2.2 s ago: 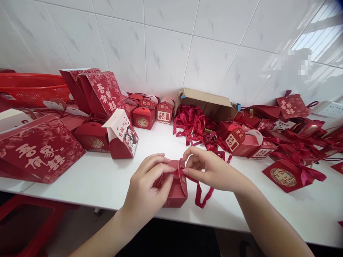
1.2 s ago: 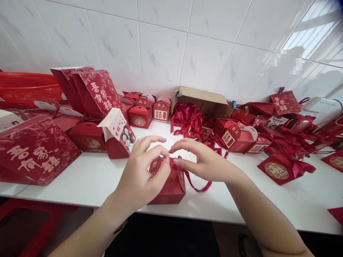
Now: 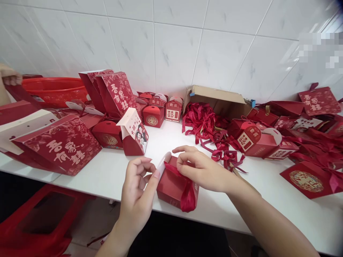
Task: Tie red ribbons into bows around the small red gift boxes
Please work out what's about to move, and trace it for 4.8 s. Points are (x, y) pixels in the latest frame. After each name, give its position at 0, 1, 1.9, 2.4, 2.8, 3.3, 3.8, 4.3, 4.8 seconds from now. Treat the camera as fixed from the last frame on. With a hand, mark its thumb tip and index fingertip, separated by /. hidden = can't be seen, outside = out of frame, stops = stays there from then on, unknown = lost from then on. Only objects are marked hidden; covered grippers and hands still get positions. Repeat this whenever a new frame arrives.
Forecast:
small red gift box: (176, 186) (178, 186) (181, 187) (183, 187) (187, 184) stops
red satin ribbon: (185, 189) (189, 187) (189, 186) (194, 189) (177, 165) (182, 164) (184, 166) (174, 165) (174, 160)
left hand: (156, 171)/(152, 163) (158, 175)/(154, 166) (160, 175)/(155, 166) (171, 162)/(169, 171) (141, 170)/(134, 176) (160, 184)/(162, 168) (157, 160)/(157, 158) (127, 161)/(130, 161) (133, 127)/(138, 127)
right hand: (179, 168)/(182, 176) (181, 168)/(187, 178) (179, 167)/(180, 174) (179, 168)/(177, 172) (204, 152)/(201, 157) (208, 175)/(196, 176) (226, 157)/(222, 157) (229, 166)/(225, 166) (249, 144)/(241, 143)

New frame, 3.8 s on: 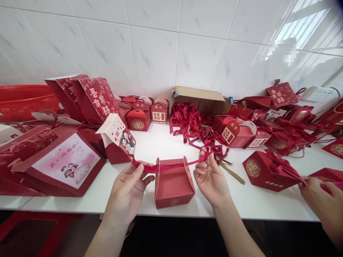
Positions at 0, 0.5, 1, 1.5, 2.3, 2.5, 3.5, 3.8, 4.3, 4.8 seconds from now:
small red gift box: (174, 184) (174, 184) (174, 184) (174, 184) (174, 184) (174, 184) (177, 178) (178, 180) (177, 177) (177, 176)
red satin ribbon: (171, 167) (162, 168) (158, 162) (156, 158) (193, 113) (188, 129) (177, 165) stops
left hand: (143, 165)/(143, 163) (112, 171)/(116, 170) (112, 135)/(118, 134) (139, 115)/(141, 117) (200, 117)/(195, 123) (183, 116)/(185, 108) (125, 165)/(129, 165) (163, 170)/(157, 164) (170, 168)/(161, 162) (171, 169)/(152, 169)
right hand: (210, 153)/(206, 153) (213, 161)/(210, 161) (225, 138)/(219, 138) (222, 114)/(218, 110) (194, 119)/(185, 110) (197, 123)/(183, 127) (236, 165)/(232, 165) (194, 160)/(195, 162) (180, 175)/(193, 167) (188, 166)/(198, 173)

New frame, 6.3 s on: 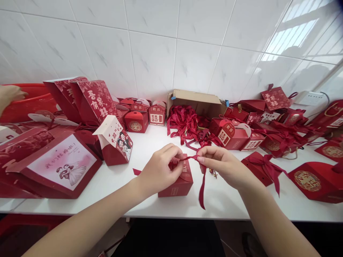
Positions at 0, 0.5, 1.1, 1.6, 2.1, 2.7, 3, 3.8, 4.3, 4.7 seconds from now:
small red gift box: (177, 179) (175, 179) (175, 176) (173, 177) (172, 179) (170, 181) stops
red satin ribbon: (189, 158) (188, 162) (179, 161) (172, 162) (174, 158) (171, 161) (171, 160) (174, 160) (173, 162) (167, 165)
left hand: (179, 162)/(181, 164) (173, 159)/(175, 161) (159, 160)/(162, 152) (167, 159)/(157, 173) (175, 148)/(174, 148) (169, 164)/(167, 166) (165, 163)/(166, 164) (172, 160)/(172, 161) (168, 161)/(169, 163) (161, 160)/(166, 163)
right hand: (197, 159)/(199, 162) (199, 167)/(197, 167) (179, 161)/(177, 165) (177, 162)/(174, 165) (175, 160)/(175, 173) (174, 164)/(170, 163) (174, 166)/(171, 167) (178, 162)/(174, 161) (184, 165)/(176, 160) (180, 163)/(168, 163)

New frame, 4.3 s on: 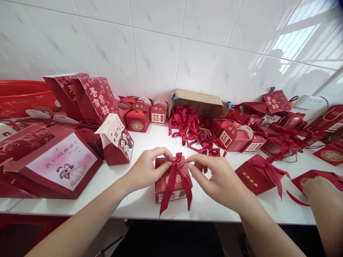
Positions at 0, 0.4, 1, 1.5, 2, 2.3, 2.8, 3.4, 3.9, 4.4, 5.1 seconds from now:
red satin ribbon: (177, 163) (172, 165) (169, 168) (169, 168) (170, 169) (176, 168) stops
left hand: (172, 162)/(173, 164) (165, 161)/(171, 163) (159, 157)/(168, 154) (160, 164)/(167, 163) (180, 163)/(170, 167) (181, 165)/(174, 169) (182, 164)/(168, 168) (182, 166)/(169, 167) (179, 166)/(167, 168) (181, 167)/(167, 165) (181, 169)/(170, 168)
right hand: (190, 167)/(181, 162) (184, 164)/(172, 163) (184, 176)/(168, 175) (182, 177)/(168, 178) (182, 178)/(170, 180) (190, 164)/(182, 164) (187, 165)/(185, 166) (186, 162)/(181, 162) (192, 161)/(187, 155) (191, 160)/(185, 153) (192, 157)/(192, 157)

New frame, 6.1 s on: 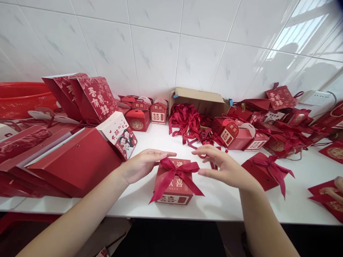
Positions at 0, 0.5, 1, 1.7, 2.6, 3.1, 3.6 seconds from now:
small red gift box: (174, 183) (172, 184) (173, 183) (172, 180) (278, 135) (310, 168) (310, 168)
red satin ribbon: (176, 171) (169, 171) (170, 170) (173, 168) (297, 120) (320, 158) (320, 158)
left hand: (170, 155)/(178, 156) (175, 152)/(173, 160) (172, 152)/(165, 164) (138, 149)/(147, 144) (132, 173)/(133, 161) unknown
right hand: (196, 173)/(190, 156) (172, 167)/(174, 172) (174, 169)/(179, 174) (184, 154)/(182, 157) (296, 119)/(299, 121) (281, 178)/(269, 174) (250, 184)/(246, 175)

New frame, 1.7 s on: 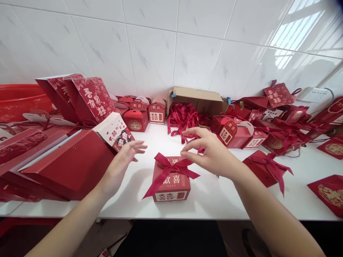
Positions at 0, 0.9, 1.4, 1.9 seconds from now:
small red gift box: (171, 181) (277, 133) (309, 166) (309, 166)
red satin ribbon: (172, 168) (295, 118) (319, 156) (319, 156)
left hand: (136, 150)/(145, 145) (131, 175)/(132, 163) unknown
right hand: (182, 155)/(181, 158) (294, 117)/(297, 119) (280, 177)/(268, 172) (250, 182)/(246, 174)

